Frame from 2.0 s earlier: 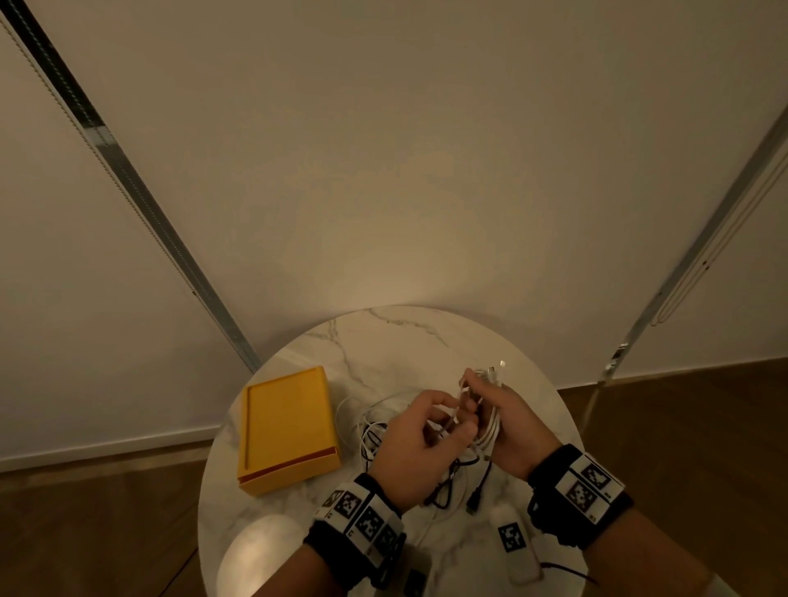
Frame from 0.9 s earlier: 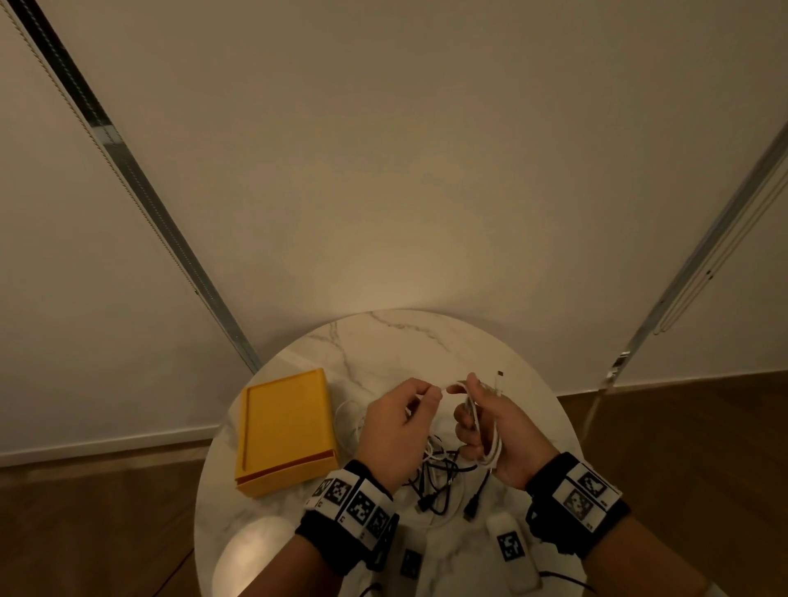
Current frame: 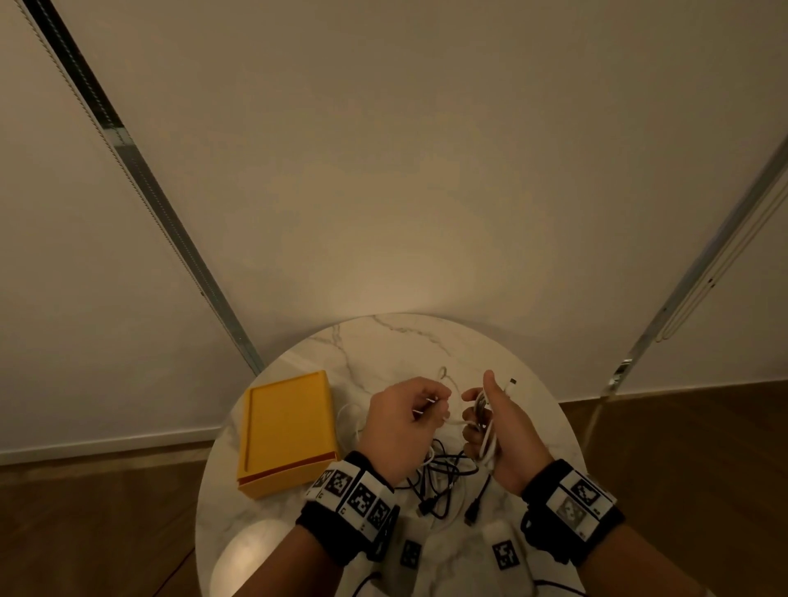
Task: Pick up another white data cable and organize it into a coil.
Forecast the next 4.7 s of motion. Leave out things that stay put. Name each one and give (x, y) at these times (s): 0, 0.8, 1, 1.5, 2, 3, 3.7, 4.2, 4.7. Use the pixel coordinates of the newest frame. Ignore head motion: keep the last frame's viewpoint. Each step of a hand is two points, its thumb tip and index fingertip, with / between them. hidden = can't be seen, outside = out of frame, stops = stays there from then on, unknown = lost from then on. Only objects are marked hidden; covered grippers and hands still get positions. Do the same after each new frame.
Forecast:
coiled white data cable bundle: (485, 423) (471, 450) (473, 449) (495, 392) (476, 417) (489, 416) (499, 409) (500, 416) (478, 423)
left hand: (441, 403)/(450, 395) (444, 382)/(448, 358) (444, 376)/(450, 352) (447, 411)/(448, 417) (463, 404)/(474, 391) (484, 430)/(485, 410) (477, 446)/(486, 447) (479, 439)/(475, 448) (471, 446)/(470, 405)
right hand: (486, 372)/(464, 400) (431, 428)/(448, 438) (438, 425)/(455, 436) (477, 383)/(484, 405) (466, 384)/(463, 400) (483, 373)/(472, 388) (485, 367)/(481, 374) (484, 380)/(483, 384) (461, 387)/(442, 402)

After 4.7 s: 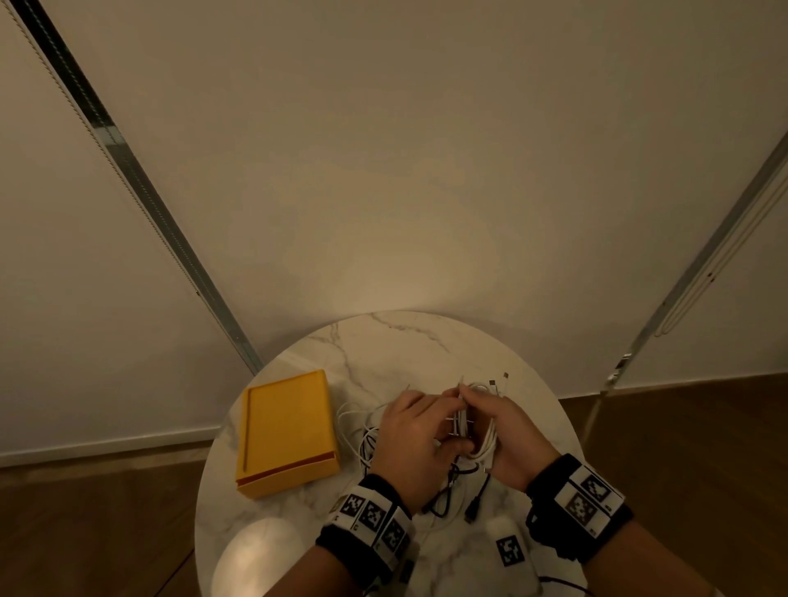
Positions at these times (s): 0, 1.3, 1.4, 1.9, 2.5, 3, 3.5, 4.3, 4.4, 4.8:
coiled white data cable bundle: (478, 422) (484, 419) (483, 416) (478, 417) (473, 432) (496, 403) (481, 425) (491, 416) stops
left hand: (471, 445)/(469, 404) (464, 401)/(468, 381) (456, 402)/(457, 374) (451, 395)/(460, 370) (431, 367)/(432, 388) (454, 427)/(468, 431) (472, 402)/(478, 386) (481, 426)/(464, 392) (479, 428)/(466, 421) (473, 420)/(465, 436)
right hand: (460, 386)/(441, 402) (492, 363)/(467, 389) (491, 362)/(465, 390) (465, 372)/(447, 382) (440, 432)/(438, 421) (480, 396)/(478, 385) (476, 366)/(442, 388) (478, 375)/(472, 386) (488, 373)/(481, 382) (490, 373)/(481, 381)

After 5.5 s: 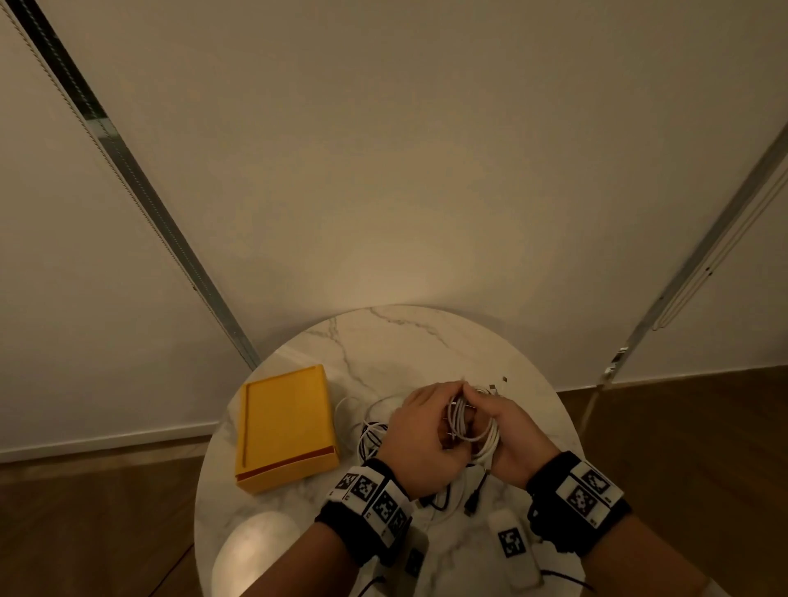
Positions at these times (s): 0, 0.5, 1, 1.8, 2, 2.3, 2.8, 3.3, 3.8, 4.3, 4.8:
coiled white data cable bundle: (475, 425) (473, 418) (477, 419) (490, 408) (484, 421) (491, 404) (501, 387) (489, 397) (464, 417) (454, 437) (459, 444)
left hand: (469, 439)/(471, 384) (453, 414)/(462, 374) (484, 431)/(451, 368) (453, 392)/(464, 398) (475, 404)/(488, 403) (482, 413)/(497, 404) (462, 462)/(460, 476) (459, 445)/(461, 462) (445, 425)/(454, 372) (424, 416)/(452, 367) (426, 431)/(444, 389)
right hand: (463, 385)/(437, 402) (471, 377)/(442, 386) (466, 376)/(447, 385) (467, 365)/(459, 391) (481, 358)/(458, 377) (470, 372)/(460, 381) (505, 339)/(486, 349) (483, 353)/(466, 364) (450, 372)/(434, 395) (433, 397)/(413, 408) (426, 415)/(426, 432)

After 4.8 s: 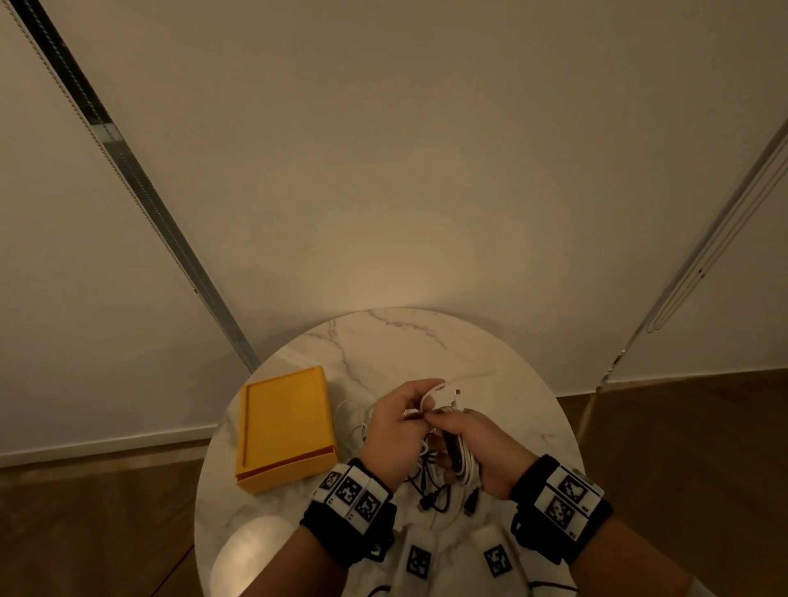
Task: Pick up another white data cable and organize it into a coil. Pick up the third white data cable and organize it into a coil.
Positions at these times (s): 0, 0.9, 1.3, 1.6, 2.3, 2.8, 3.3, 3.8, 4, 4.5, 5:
coiled white data cable bundle: (457, 441) (466, 430) (484, 409) (481, 420) (487, 426) (494, 431) (503, 436) (495, 459) (507, 464) (487, 493) (456, 456)
white data cable: hidden hidden hidden hidden (396, 439) (396, 439) (396, 439) (396, 439) (396, 439) (387, 449) (403, 378)
left hand: (425, 428)/(442, 387) (452, 417)/(474, 392) (485, 434)/(499, 428) (480, 450)/(495, 440) (485, 453)/(486, 432) (485, 463)/(492, 429) (498, 472)/(507, 428) (452, 478)/(468, 458) (396, 512)/(397, 502) (400, 506)/(395, 519) (387, 354)/(392, 373)
right hand: (425, 413)/(425, 428) (462, 376)/(434, 406) (462, 373)/(465, 404) (456, 378)/(459, 410) (483, 389)/(468, 406) (463, 414)/(452, 427) (479, 415)/(468, 437) (488, 415)/(487, 431) (492, 433)/(500, 447) (460, 464)/(458, 473) (429, 442)/(424, 445)

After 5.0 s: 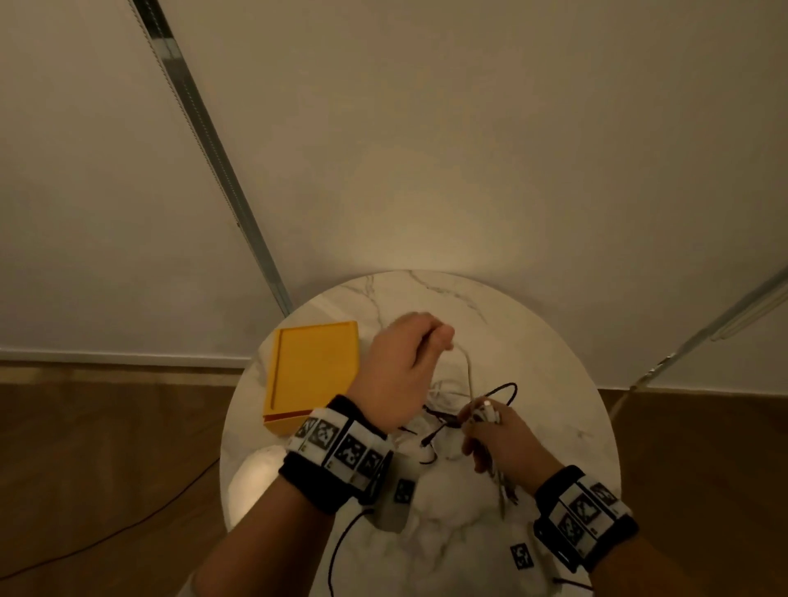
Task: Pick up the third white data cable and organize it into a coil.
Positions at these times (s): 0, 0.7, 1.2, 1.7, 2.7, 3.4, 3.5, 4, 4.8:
coiled white data cable bundle: (494, 443) (545, 322) (547, 339) (519, 415) (501, 465) (479, 448) (475, 453) (476, 450) (479, 420)
white data cable: (465, 359) (464, 181) (472, 126) (457, 366) (438, 448) (449, 434) (463, 430) (472, 451) (481, 431)
left hand: (445, 328)/(447, 349) (392, 203)/(409, 207) (389, 56)/(402, 64) (421, 357)/(401, 320) (374, 417)/(377, 424) (427, 420)/(444, 424) (446, 429)/(466, 427) (465, 435)/(486, 423) (477, 438)/(495, 432)
right hand: (466, 423)/(461, 425) (522, 276)/(514, 297) (529, 283)/(512, 303) (495, 362)/(486, 380) (479, 416)/(466, 436) (474, 385)/(456, 414) (474, 382)/(449, 418) (472, 389)/(444, 406) (461, 372)/(461, 391)

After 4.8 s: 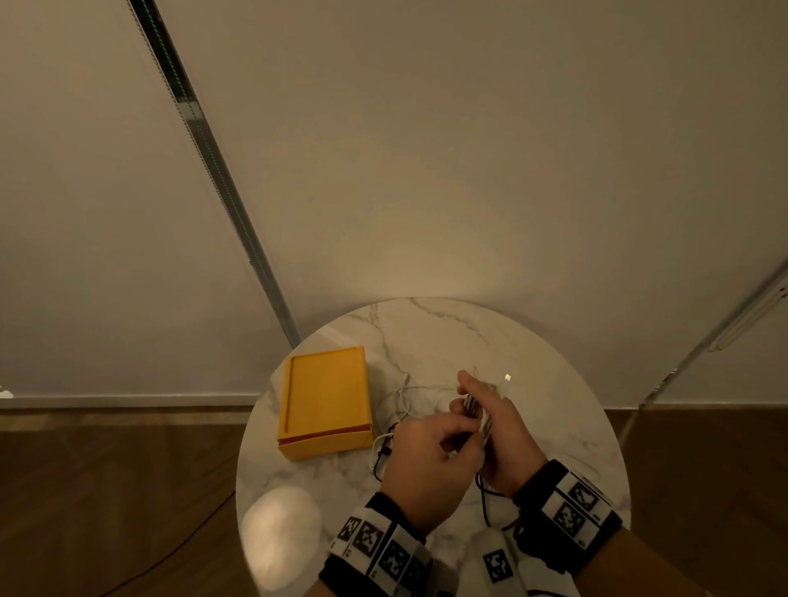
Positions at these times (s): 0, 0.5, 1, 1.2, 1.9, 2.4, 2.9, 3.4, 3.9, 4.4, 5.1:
coiled white data cable bundle: (480, 418) (479, 409) (483, 418) (484, 421) (466, 430) (474, 447) (481, 441) (487, 418) (502, 405) (507, 406) (489, 416)
white data cable: (480, 421) (477, 421) (478, 426) (474, 433) (457, 426) (448, 423) (447, 399) (483, 391) (502, 405) (498, 413) (485, 413)
left hand: (478, 433)/(494, 427) (479, 431)/(488, 424) (457, 426)/(482, 457) (461, 440)/(466, 430) (459, 453)/(450, 384) (425, 397)/(436, 402) (435, 371)/(419, 393) (476, 389)/(491, 370) (494, 411)/(515, 385) (474, 405)/(473, 385) (479, 426)/(480, 373)
right hand: (461, 375)/(463, 394) (460, 377)/(463, 390) (480, 368)/(469, 379) (476, 371)/(468, 384) (449, 384)/(419, 398) (433, 418)/(428, 438) (447, 387)/(440, 417) (498, 356)/(464, 375) (518, 350)/(485, 372) (506, 353)/(499, 364) (480, 370)/(462, 391)

